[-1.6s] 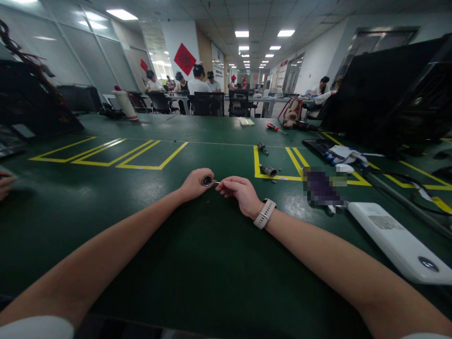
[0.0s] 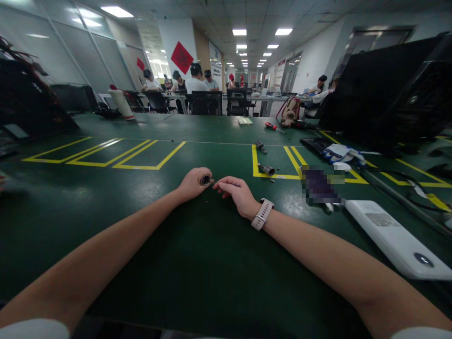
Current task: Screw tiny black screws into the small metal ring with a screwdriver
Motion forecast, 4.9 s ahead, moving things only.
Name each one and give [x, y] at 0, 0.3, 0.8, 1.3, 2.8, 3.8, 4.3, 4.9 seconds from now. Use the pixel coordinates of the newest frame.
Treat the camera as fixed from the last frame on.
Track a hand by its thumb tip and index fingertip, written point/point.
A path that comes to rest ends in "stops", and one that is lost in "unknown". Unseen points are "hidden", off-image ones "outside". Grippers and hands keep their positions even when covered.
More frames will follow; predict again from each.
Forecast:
small metal ring connector: [206, 180] [204, 180] [204, 180] [204, 180] [204, 180] [202, 176] [179, 161] [177, 161]
purple-handled screwdriver: [224, 186] [223, 183] [223, 184] [223, 184] [224, 186] [225, 186] [209, 193] [228, 241]
left hand: [213, 181]/[209, 182] [216, 182]/[208, 183] [215, 181]/[208, 182] [214, 182]/[208, 183] [214, 182]/[208, 183] [211, 177]/[205, 178] [189, 155]/[185, 165] [187, 156]/[186, 165]
right hand: [219, 184]/[216, 187] [223, 181]/[219, 184] [221, 183]/[218, 185] [224, 182]/[221, 186] [226, 182]/[223, 189] [225, 183]/[223, 190] [202, 196]/[198, 194] [228, 247]/[214, 255]

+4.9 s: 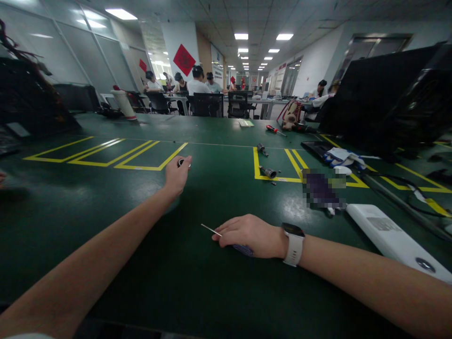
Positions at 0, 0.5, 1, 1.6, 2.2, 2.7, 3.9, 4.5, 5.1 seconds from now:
small metal ring connector: [181, 162] [209, 165] [220, 185] [227, 197] [233, 207] [238, 215] stops
purple-handled screwdriver: [232, 243] [274, 204] [273, 207] [272, 214] [277, 246] [269, 253] [267, 258] [269, 261] [283, 223]
left hand: [190, 158]/[189, 166] [223, 167]/[220, 167] [236, 191]/[232, 183] [231, 203]/[237, 188] [238, 211]/[241, 197] [244, 219]/[248, 207] [245, 219]/[249, 209] [244, 219]/[248, 210] [241, 215]/[243, 205]
right hand: [232, 249]/[218, 257] [265, 207]/[255, 198] [268, 199]/[267, 208] [260, 216]/[262, 223] [262, 244]/[257, 238] [255, 243]/[250, 239] [255, 246]/[248, 242] [254, 248]/[249, 246] [267, 223]/[263, 224]

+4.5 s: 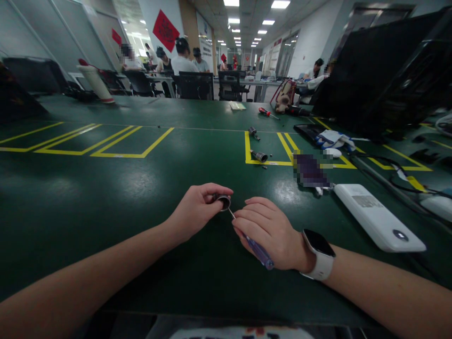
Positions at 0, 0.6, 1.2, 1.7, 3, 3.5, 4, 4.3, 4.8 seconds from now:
small metal ring connector: [223, 202] [221, 200] [220, 193] [224, 193] [222, 196] [219, 182] [220, 177] [229, 195] [232, 201]
purple-handled screwdriver: [254, 244] [269, 206] [263, 196] [267, 228] [272, 207] [262, 196] [267, 233] [271, 234] [265, 234]
tiny black screw: hidden hidden [239, 218] [238, 197] hidden hidden hidden hidden hidden
tiny black screw: hidden hidden hidden [240, 219] [240, 219] [240, 219] [236, 207] hidden hidden
left hand: [230, 204]/[235, 194] [227, 199]/[230, 189] [222, 196]/[224, 182] [228, 194]/[230, 183] [228, 196]/[229, 184] [224, 190]/[222, 173] [222, 183]/[222, 171] [232, 198]/[232, 184] [235, 204]/[237, 192]
right hand: [238, 232]/[234, 231] [253, 207]/[248, 208] [252, 193]/[253, 203] [249, 221]/[247, 220] [255, 207]/[250, 207] [251, 193]/[251, 201] [248, 227]/[246, 227] [252, 226]/[248, 225] [245, 224]/[243, 222]

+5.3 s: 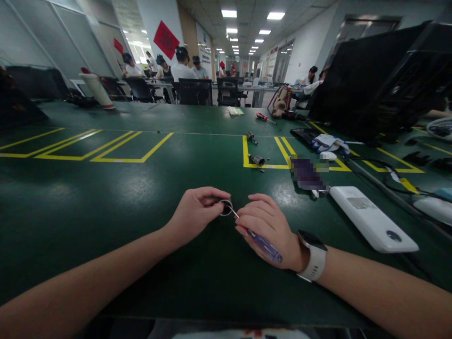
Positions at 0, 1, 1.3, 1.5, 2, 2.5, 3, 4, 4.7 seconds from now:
purple-handled screwdriver: [257, 238] [252, 241] [254, 240] [254, 240] [255, 238] [257, 234] [257, 228] stops
left hand: [228, 206]/[232, 197] [229, 205]/[232, 196] [228, 204]/[232, 195] [228, 205]/[233, 196] [228, 203]/[233, 195] [230, 206]/[231, 189] [231, 205]/[230, 188] [230, 202]/[229, 189] [228, 204]/[231, 194]
right hand: [237, 227]/[236, 227] [235, 229]/[234, 230] [236, 229]/[233, 229] [236, 229]/[233, 228] [239, 230]/[234, 229] [242, 227]/[234, 225] [244, 224]/[237, 221] [242, 224]/[232, 216] [241, 227]/[232, 219]

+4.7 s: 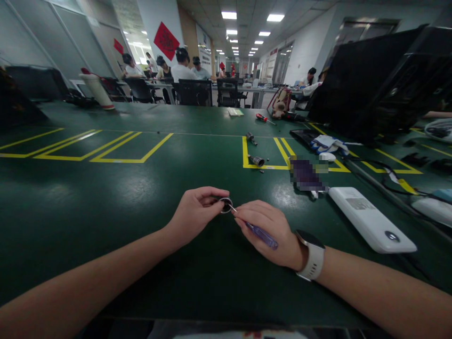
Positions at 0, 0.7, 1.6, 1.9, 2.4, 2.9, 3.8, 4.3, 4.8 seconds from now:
purple-handled screwdriver: [255, 230] [256, 235] [256, 236] [254, 237] stops
right hand: [240, 227]/[232, 220] [240, 229]/[232, 225] [241, 229]/[230, 223] [240, 230]/[230, 225] [239, 233]/[231, 227] stops

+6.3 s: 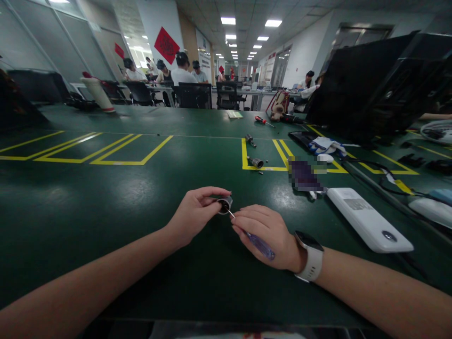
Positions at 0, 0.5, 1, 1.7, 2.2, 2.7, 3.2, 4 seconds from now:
small metal ring connector: [224, 205] [212, 178] [198, 173] [201, 181] stops
purple-handled screwdriver: [252, 238] [249, 208] [225, 177] [224, 187] [220, 189] [221, 182] stops
left hand: [226, 206]/[232, 195] [218, 188]/[217, 172] [208, 177]/[200, 172] [209, 182]/[204, 182] stops
right hand: [238, 233]/[231, 228] [238, 209]/[229, 204] [220, 174]/[214, 174] [215, 186]/[208, 185] [212, 190]/[206, 188] [219, 183]/[211, 181] [217, 184]/[210, 184] [220, 182]/[213, 183]

